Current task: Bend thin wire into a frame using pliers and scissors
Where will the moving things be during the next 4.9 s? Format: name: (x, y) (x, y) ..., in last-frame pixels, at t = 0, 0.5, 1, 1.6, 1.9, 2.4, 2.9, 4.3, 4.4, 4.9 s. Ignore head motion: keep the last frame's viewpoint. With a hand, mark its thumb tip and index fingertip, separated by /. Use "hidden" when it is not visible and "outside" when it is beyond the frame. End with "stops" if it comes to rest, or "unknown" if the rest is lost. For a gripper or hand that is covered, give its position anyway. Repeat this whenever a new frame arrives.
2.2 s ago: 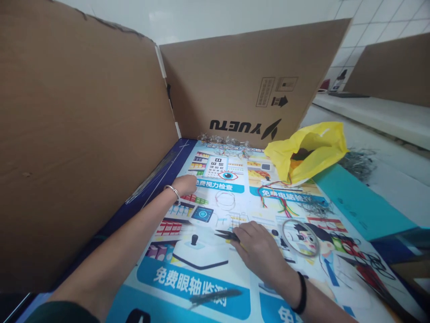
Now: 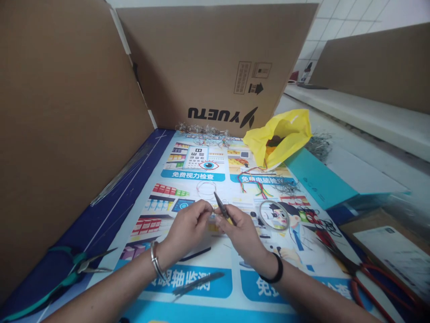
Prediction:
left hand: (208, 214)/(212, 217) (208, 213)/(215, 215) (207, 215)/(210, 222) (213, 216)/(212, 221) (216, 216)/(212, 221) (215, 215)/(212, 219) (215, 215)/(212, 219) (200, 198)/(196, 203) (201, 198)/(196, 203) (203, 200)/(197, 206)
right hand: (218, 217)/(215, 214) (220, 216)/(219, 216) (219, 218)/(221, 221) (220, 214)/(221, 217) (219, 213)/(222, 216) (219, 213)/(221, 215) (218, 215)/(220, 217) (233, 215)/(227, 212) stops

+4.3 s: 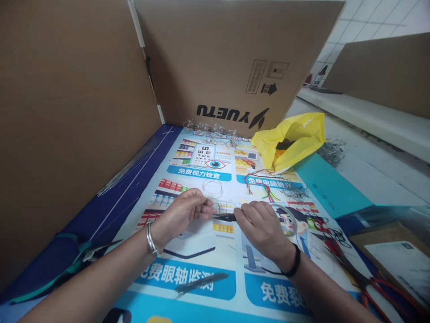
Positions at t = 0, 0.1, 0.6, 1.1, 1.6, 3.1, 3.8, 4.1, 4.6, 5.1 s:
yellow-handled needle-nose pliers: (230, 217) (229, 217) (229, 218) (229, 218) (228, 217) (230, 216) (221, 221) stops
left hand: (208, 196)/(203, 201) (209, 197)/(203, 202) (211, 199)/(204, 204) (210, 199)/(204, 204) (210, 198)/(203, 203) (209, 195)/(201, 200) (214, 202)/(207, 206) stops
right hand: (240, 216)/(234, 212) (240, 217)/(234, 213) (239, 217)/(233, 214) (238, 218)/(233, 214) (237, 217)/(233, 214) (232, 218)/(233, 215) (230, 222)/(224, 215) stops

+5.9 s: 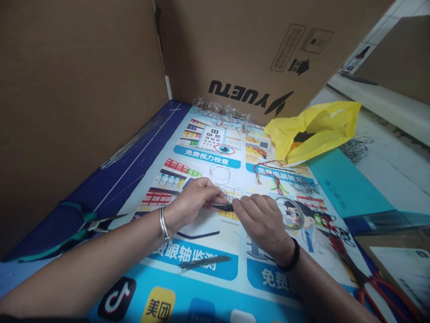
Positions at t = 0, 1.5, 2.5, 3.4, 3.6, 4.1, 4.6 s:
yellow-handled needle-nose pliers: (228, 207) (232, 219) (252, 177) stops
left hand: (223, 189)/(216, 193) (222, 201)/(222, 209) (215, 189)/(210, 198) (215, 204)/(217, 207) (215, 203)/(217, 207) (219, 199)/(216, 206) (220, 202)/(217, 210)
right hand: (238, 208)/(234, 202) (233, 226)/(232, 220) (249, 181)/(257, 177) (223, 205)/(219, 212) (222, 207)/(218, 212) (225, 203)/(222, 211) (225, 203)/(221, 205)

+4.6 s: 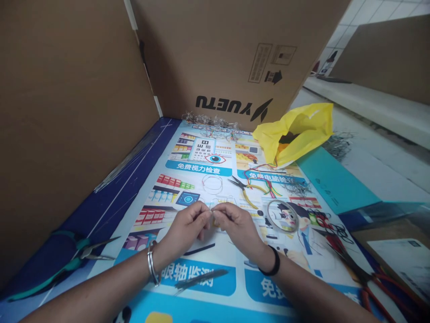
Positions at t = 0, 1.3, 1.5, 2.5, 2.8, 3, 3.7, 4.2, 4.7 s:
thin curved silver wire: (212, 214) (219, 201) (219, 201) (219, 201) (219, 201) (219, 201) (219, 201) (219, 201) hidden
left hand: (210, 213)/(209, 222) (198, 174)/(197, 179) (202, 176)/(201, 178) (205, 175)/(206, 174) (213, 179)/(209, 177) (212, 179)/(208, 179) (208, 177)/(209, 177) (206, 177)/(208, 178) (215, 173)/(215, 173)
right hand: (216, 214)/(212, 216) (239, 175)/(236, 178) (235, 174)/(233, 177) unknown

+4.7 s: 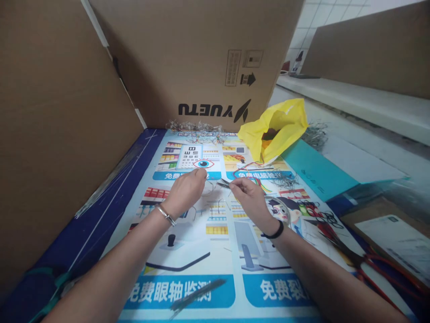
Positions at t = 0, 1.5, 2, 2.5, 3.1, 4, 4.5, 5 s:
thin silver wire loop: (208, 190) (216, 198) (216, 199) (216, 200) (215, 200) (207, 206) (207, 203) (218, 205)
left hand: (202, 179)/(203, 179) (215, 204)/(212, 202) (217, 209)/(213, 208) (215, 206)/(211, 209) (211, 205)/(210, 211) (204, 198)/(205, 202) (205, 198)/(207, 203) (211, 205)/(211, 209)
right hand: (232, 185)/(231, 188) (223, 189)/(218, 189) (221, 193)/(217, 195) (222, 192)/(218, 191) (221, 191)/(216, 194) (238, 202)/(239, 188) (238, 205)/(238, 195) (228, 192)/(227, 189)

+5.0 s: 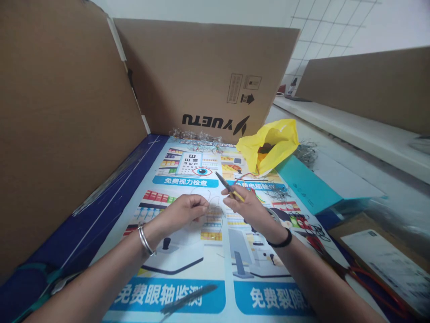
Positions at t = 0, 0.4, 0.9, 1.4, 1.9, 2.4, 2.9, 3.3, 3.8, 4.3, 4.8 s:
yellow-handled needle-nose pliers: (230, 189) (223, 197) (222, 200) (223, 198) (221, 200) (219, 203) (221, 201) (229, 194) (224, 205) (222, 209) (222, 210)
thin silver wire loop: (214, 211) (212, 222) (214, 216) (213, 215) (213, 217) (214, 217) (214, 217) (211, 211) (205, 211) stops
right hand: (224, 199)/(223, 196) (221, 205)/(217, 202) (222, 204)/(216, 203) (224, 203)/(218, 201) (221, 205)/(216, 205) (220, 207)/(214, 207) (221, 205)/(216, 205) (225, 202)/(224, 194) (228, 215)/(228, 206) stops

